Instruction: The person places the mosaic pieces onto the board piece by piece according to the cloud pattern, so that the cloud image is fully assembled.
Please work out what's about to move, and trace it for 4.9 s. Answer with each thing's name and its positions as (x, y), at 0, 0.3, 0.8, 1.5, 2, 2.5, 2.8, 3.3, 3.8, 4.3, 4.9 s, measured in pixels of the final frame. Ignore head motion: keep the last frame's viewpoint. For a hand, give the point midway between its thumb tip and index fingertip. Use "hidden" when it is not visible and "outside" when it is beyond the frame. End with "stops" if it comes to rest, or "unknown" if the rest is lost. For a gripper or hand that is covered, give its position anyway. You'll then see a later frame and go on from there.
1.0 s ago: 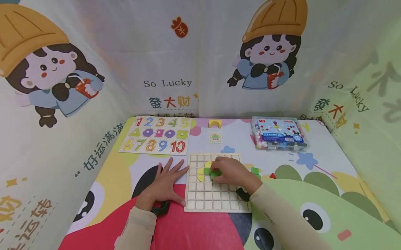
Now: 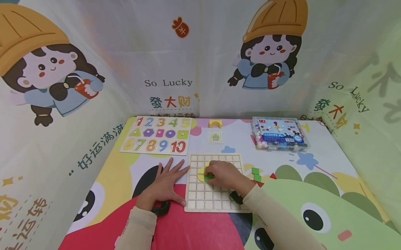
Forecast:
green square tile: (258, 178) (258, 178) (258, 178) (258, 178) (257, 178) (257, 178) (256, 177) (257, 178) (255, 178) (255, 178) (249, 178)
right hand: (206, 182) (206, 183) (206, 183) (212, 183) (234, 180) (254, 175) (259, 178) (263, 181) (256, 182) (256, 181) (249, 181)

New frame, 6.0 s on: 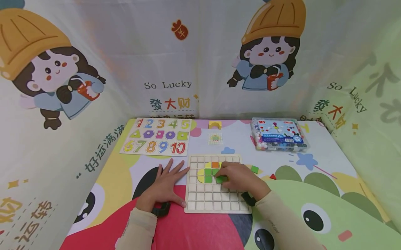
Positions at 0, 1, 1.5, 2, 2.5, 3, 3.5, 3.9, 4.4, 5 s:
right hand: (220, 183) (215, 183) (215, 183) (219, 182) (245, 175) (259, 170) (257, 172) (254, 172) (255, 173) (257, 177)

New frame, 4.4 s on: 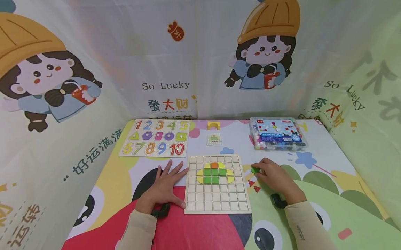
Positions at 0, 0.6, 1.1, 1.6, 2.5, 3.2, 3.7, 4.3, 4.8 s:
green square tile: (256, 169) (257, 171) (252, 174) (240, 176) (223, 179) stops
right hand: (254, 172) (256, 177) (253, 177) (239, 179) (223, 183) (223, 183) (222, 184) (226, 184) (251, 178)

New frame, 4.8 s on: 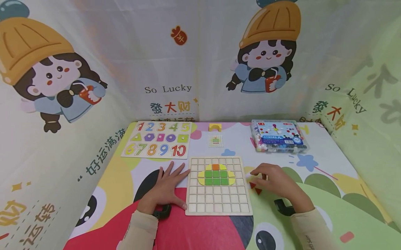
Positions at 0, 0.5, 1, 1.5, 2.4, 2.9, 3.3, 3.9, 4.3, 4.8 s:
red triangle tile: (273, 178) (273, 178) (273, 176) (272, 178) (273, 179) (272, 179) (271, 179) (252, 182) (226, 188) (209, 189)
right hand: (253, 180) (268, 180) (272, 179) (272, 181) (273, 182) (272, 182) (272, 183) (252, 185) (225, 192) (208, 194)

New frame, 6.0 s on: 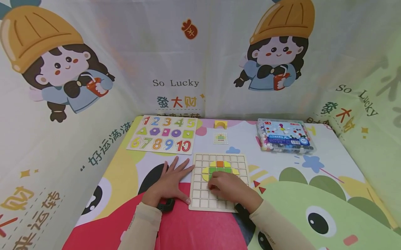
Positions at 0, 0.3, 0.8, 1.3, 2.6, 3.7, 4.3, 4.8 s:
red triangle tile: (263, 190) (263, 190) (263, 190) (263, 190) (262, 189) (261, 189) (254, 186) (242, 185)
right hand: (209, 194) (212, 192) (236, 188) (260, 184) (259, 193) (261, 192) (253, 191) (241, 189)

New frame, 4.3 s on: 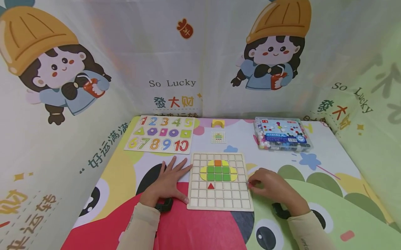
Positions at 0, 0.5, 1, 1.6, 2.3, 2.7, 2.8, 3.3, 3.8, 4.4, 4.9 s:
red triangle tile: (251, 185) (240, 183) (224, 184) (218, 185) stops
right hand: (251, 189) (239, 187) (225, 188) (218, 189) (217, 191) (220, 189) (221, 189) (233, 189) (249, 185) (256, 183) (253, 183)

